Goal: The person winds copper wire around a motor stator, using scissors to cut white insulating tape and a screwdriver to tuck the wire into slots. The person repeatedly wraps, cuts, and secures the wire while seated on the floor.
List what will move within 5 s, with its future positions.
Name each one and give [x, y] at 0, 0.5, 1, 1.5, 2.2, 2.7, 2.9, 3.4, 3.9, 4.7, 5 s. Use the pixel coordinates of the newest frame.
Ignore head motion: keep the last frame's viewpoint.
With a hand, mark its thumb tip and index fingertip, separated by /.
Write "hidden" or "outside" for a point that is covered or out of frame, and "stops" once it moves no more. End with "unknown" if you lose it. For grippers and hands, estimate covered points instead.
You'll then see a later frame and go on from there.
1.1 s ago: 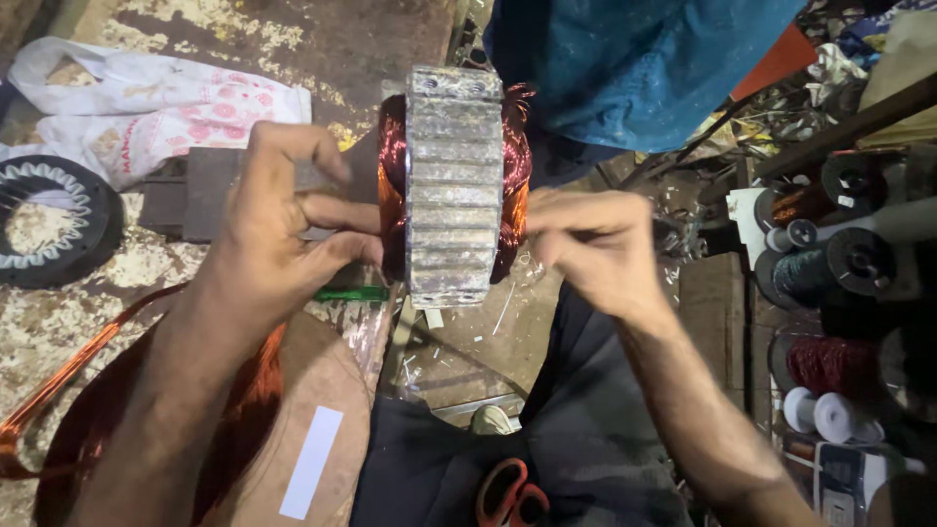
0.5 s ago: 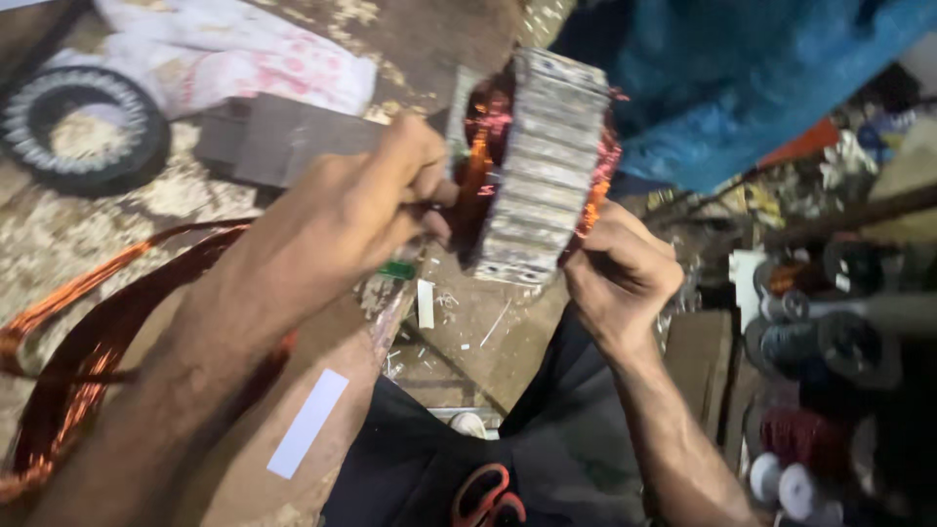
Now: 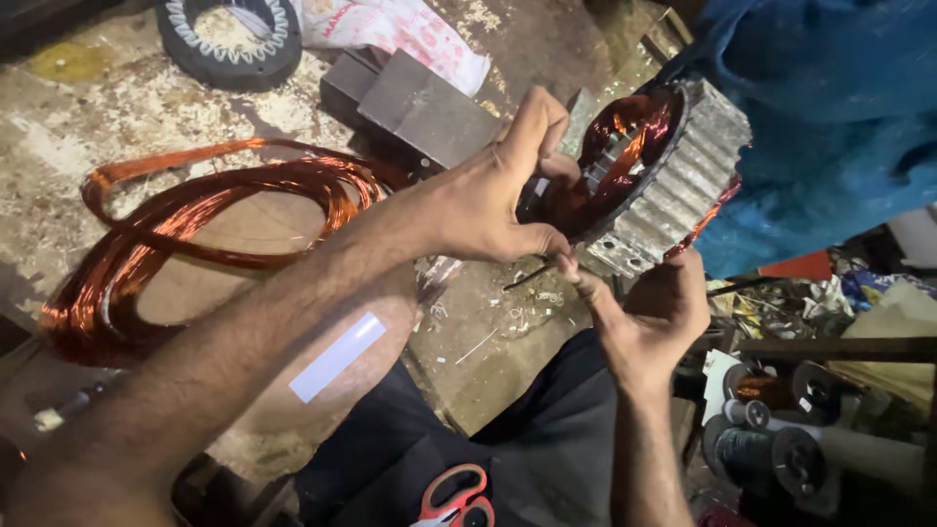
ribbed metal motor stator with copper windings: [659, 176] [661, 164] [659, 167] [661, 161] [677, 140] [657, 194] [636, 205] [620, 222] [615, 225] [609, 229] [608, 231]
green-handled screwdriver: [437, 240] [437, 240] [437, 240] [437, 240] [423, 232] [530, 398] [646, 363] [666, 268] [695, 269] [679, 246] [677, 253]
left hand: [576, 254]/[558, 140] [606, 265]/[560, 136] [598, 254]/[539, 201] [565, 203]/[586, 187] [683, 223]/[641, 109] [625, 214]/[576, 125] [595, 224]/[552, 127] [604, 224]/[567, 218] [591, 236]/[539, 245] [592, 250]/[549, 234] [589, 233]/[538, 234]
right hand: [582, 272]/[641, 250] [589, 252]/[652, 229] [584, 250]/[649, 237] [633, 233]/[646, 238] [476, 267]/[472, 246] [538, 402]/[532, 378] [637, 373]/[632, 360] [645, 291]/[659, 268] [679, 293]/[690, 268] [644, 252]/[651, 228] [654, 277]/[662, 250]

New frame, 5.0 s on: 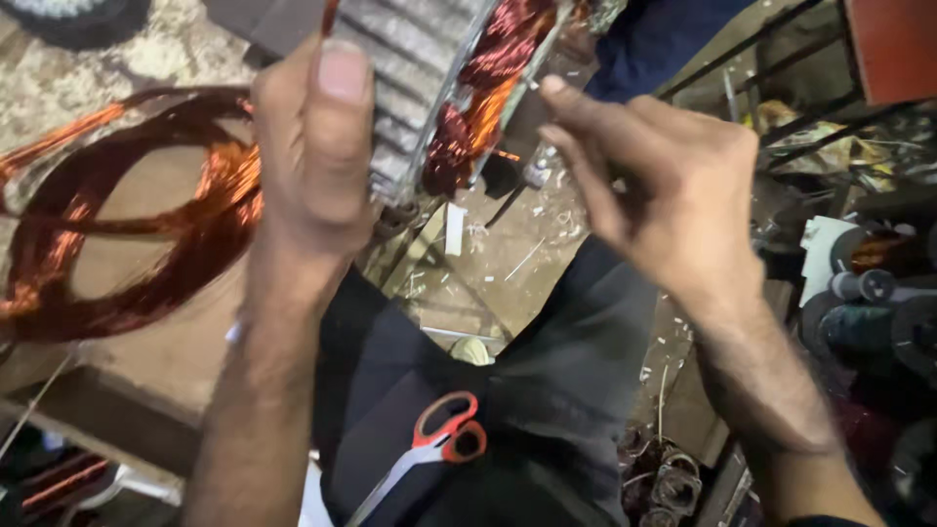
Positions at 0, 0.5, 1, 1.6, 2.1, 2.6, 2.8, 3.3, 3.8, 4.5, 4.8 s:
ribbed metal motor stator with copper windings: [432, 81] [420, 68] [413, 76] [410, 96] [409, 104] [417, 63] stops
green-handled screwdriver: [536, 86] [493, 165] [513, 158] [579, 170] [578, 164] [475, 285] [433, 234] [298, 143] stops
thin copper wire loop: [103, 225] [103, 225] [103, 225] [103, 225] [103, 225] [103, 225] [192, 207] [207, 206] outside [409, 418] [625, 310]
left hand: [336, 89]/[385, 113] [362, 208]/[360, 88] [353, 196]/[360, 67] [353, 203]/[368, 111] [348, 182]/[375, 71] unknown
right hand: [570, 135]/[567, 91] [506, 201]/[501, 147] [564, 225]/[544, 167] [579, 187]/[552, 151] [546, 165]/[542, 135] [490, 300]/[485, 273] [424, 241]/[423, 213] [429, 287]/[438, 253] [351, 458]/[344, 417] outside/[619, 500] [779, 385]/[754, 410]

